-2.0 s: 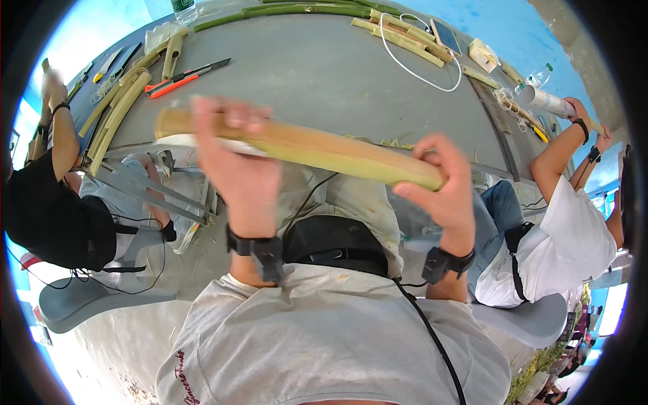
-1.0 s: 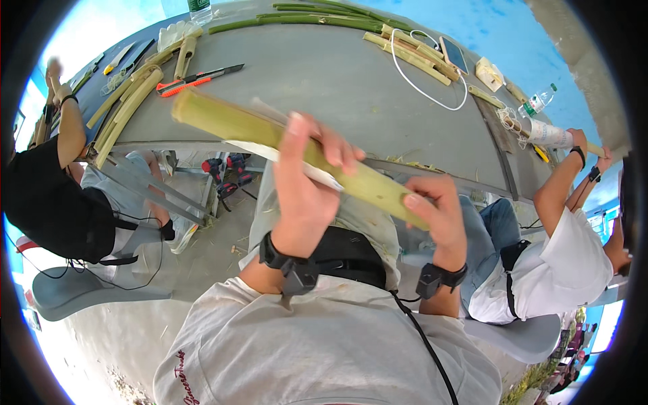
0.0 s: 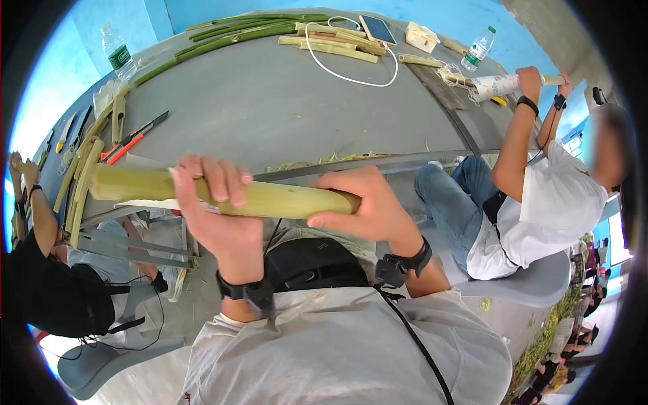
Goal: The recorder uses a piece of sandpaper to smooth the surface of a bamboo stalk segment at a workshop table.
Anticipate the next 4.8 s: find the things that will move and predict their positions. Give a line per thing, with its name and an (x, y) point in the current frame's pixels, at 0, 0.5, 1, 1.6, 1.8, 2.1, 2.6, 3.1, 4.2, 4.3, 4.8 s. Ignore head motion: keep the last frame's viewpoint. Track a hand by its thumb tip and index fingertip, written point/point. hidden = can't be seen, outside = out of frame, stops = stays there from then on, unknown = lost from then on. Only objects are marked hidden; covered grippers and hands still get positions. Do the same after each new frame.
yellow-green bamboo stalk segment: (248, 198) (241, 180) (234, 194) (243, 188) (216, 168) (252, 182) (246, 192) (230, 182) (263, 144) (265, 141) (258, 137)
white sandpaper sheet: (170, 204) (188, 195) (232, 213) (169, 201) (214, 188) (173, 191) (145, 197) (189, 199) (214, 199) (211, 199) (201, 203)
left hand: (162, 173)/(190, 176) (189, 167)/(230, 152) (175, 187)/(212, 175) (157, 155)/(168, 177) (222, 149)/(226, 169) (192, 145)/(201, 162) (157, 155)/(169, 166) (183, 158)/(196, 173) (226, 203)/(254, 132) (219, 216)/(255, 124) (221, 226)/(247, 120)
right hand: (320, 218)/(327, 193) (325, 217)/(329, 187) (316, 222)/(321, 191) (330, 212)/(332, 181) (310, 216)/(311, 183) (338, 211)/(340, 178) (327, 216)/(328, 181) (327, 202)/(330, 188) (350, 201)/(359, 174) (357, 202)/(366, 176) (357, 200)/(359, 186)

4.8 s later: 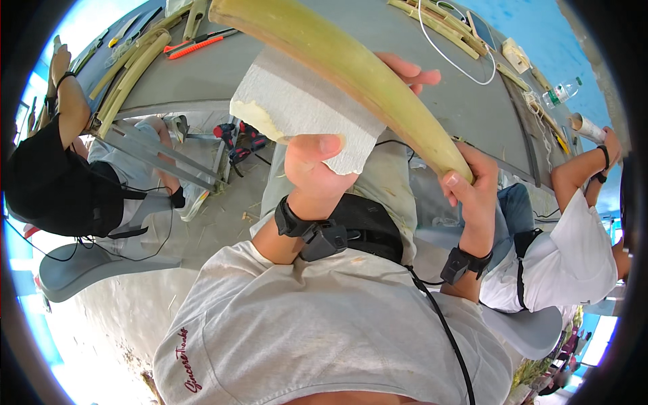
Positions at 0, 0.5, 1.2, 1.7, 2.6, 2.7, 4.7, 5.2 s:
yellow-green bamboo stalk segment: (359, 77) (331, 83) (323, 123) (329, 116) (332, 119) (334, 121) (284, 85) (288, 102)
white sandpaper sheet: (306, 109) (284, 114) (258, 110) (267, 108) (281, 119) (284, 119) (250, 99) (252, 119)
left hand: (329, 142)/(386, 48) (344, 132)/(379, 49) (278, 64)/(310, 67) (248, 57)/(261, 75) (270, 69)/(269, 88) (271, 68)/(268, 89) (313, 70)/(304, 75) (314, 84)/(300, 90)
right hand: (443, 175)/(440, 164) (426, 178)/(430, 160) (405, 192)/(416, 157) (516, 303)/(503, 321) (491, 325)/(542, 385) (499, 325)/(547, 382) unknown

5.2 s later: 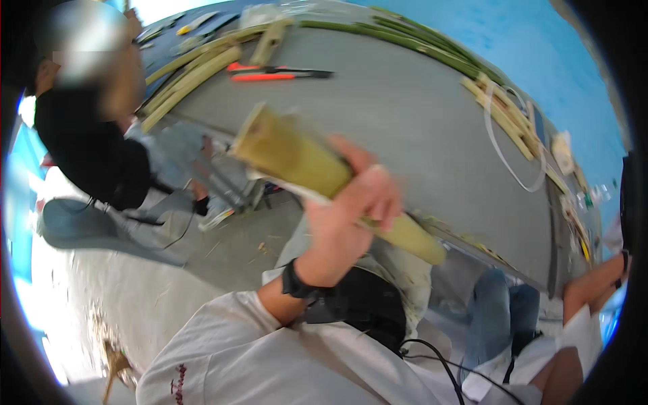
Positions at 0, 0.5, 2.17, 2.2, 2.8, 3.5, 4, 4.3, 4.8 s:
yellow-green bamboo stalk segment: (339, 182) (379, 203) (383, 183) (386, 200) (382, 217) (376, 215) (387, 203) stops
white sandpaper sheet: (299, 189) (300, 177) (360, 193) (333, 179) (329, 218) (255, 148) (329, 204) (353, 188) (320, 165)
left hand: (371, 172)/(354, 171) (350, 147)/(343, 155) (429, 173)/(421, 186) (402, 157)/(394, 171) (251, 134)/(337, 127) (295, 118)/(299, 140) (310, 128)/(357, 102) (394, 155)/(390, 174) (362, 124)/(358, 153)

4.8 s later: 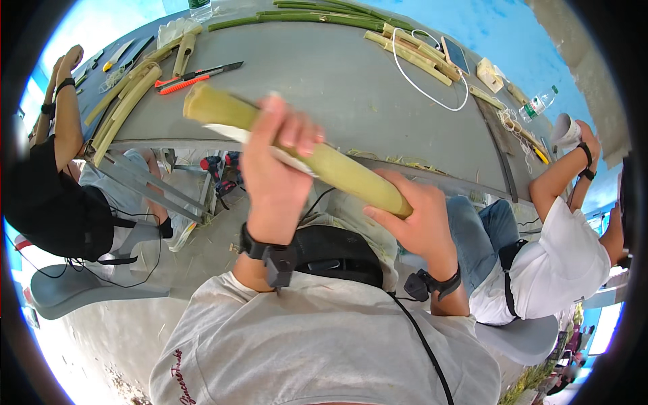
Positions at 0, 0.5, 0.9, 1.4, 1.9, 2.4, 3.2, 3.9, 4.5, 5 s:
yellow-green bamboo stalk segment: (309, 155) (310, 159) (306, 160) (305, 156) (282, 140) (301, 164) (305, 152) (297, 136) (298, 119) (313, 131)
white sandpaper sheet: (245, 137) (208, 132) (192, 129) (252, 143) (279, 158) (222, 148) (270, 153) (287, 151) (284, 132) (311, 104)
left hand: (270, 94)/(273, 118) (243, 91)/(249, 120) (227, 96)/(233, 115) (258, 106)/(265, 130) (294, 108)/(297, 137) (259, 107)/(262, 134) (301, 106)/(298, 138) (314, 113)/(308, 128) (306, 92)/(326, 115) (318, 105)/(339, 111)
right hand: (369, 209)/(379, 176) (375, 210)/(387, 179) (370, 209)/(381, 180) (359, 208)/(371, 182) (358, 201)/(367, 178) (371, 213)/(378, 182) (368, 209)/(378, 181) (369, 210)/(378, 181) (374, 196)/(386, 165) (372, 197)/(385, 167)

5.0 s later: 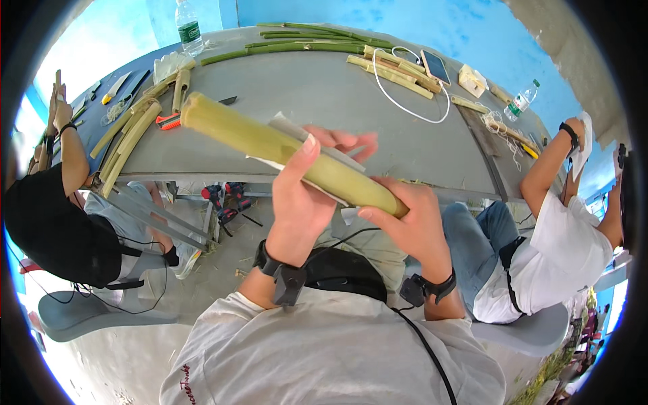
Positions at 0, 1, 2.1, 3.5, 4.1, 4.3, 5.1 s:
yellow-green bamboo stalk segment: (304, 160) (284, 180) (303, 184) (287, 183) (260, 169) (274, 171) (280, 169)
white sandpaper sheet: (299, 137) (202, 168) (220, 169) (229, 178) (287, 196) (282, 190) (242, 169)
left hand: (305, 138)/(324, 141) (226, 138)/(231, 139) (243, 146)/(263, 158) (217, 134)/(231, 149) (273, 153)/(283, 154) (313, 157)/(312, 148) (275, 137)/(280, 150)
right hand: (361, 214)/(372, 185) (356, 224)/(371, 210) (364, 223)/(375, 207) (355, 220)/(367, 193) (352, 215)/(353, 180) (351, 214)/(352, 181) (347, 229)/(358, 192)

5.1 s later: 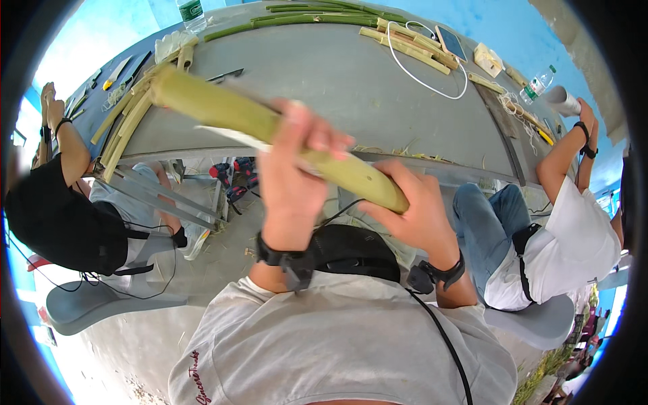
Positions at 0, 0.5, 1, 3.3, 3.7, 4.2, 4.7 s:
yellow-green bamboo stalk segment: (294, 142) (294, 146) (301, 148) (297, 144) (292, 155) (277, 136) (286, 147)
white sandpaper sheet: (251, 142) (251, 147) (227, 140) (265, 147) (242, 151) (278, 156) (237, 148)
left hand: (288, 106)/(294, 120) (271, 119)/(295, 123) (258, 103)/(286, 113) (267, 101)/(285, 123) (231, 115)/(257, 131) (284, 108)/(300, 125) (236, 103)/(258, 120)
right hand: (365, 207)/(377, 168) (378, 219)/(389, 207) (379, 198)/(395, 174) (372, 196)/(376, 163) (369, 202)/(377, 172) (365, 190)/(377, 158) (368, 194)/(373, 160)

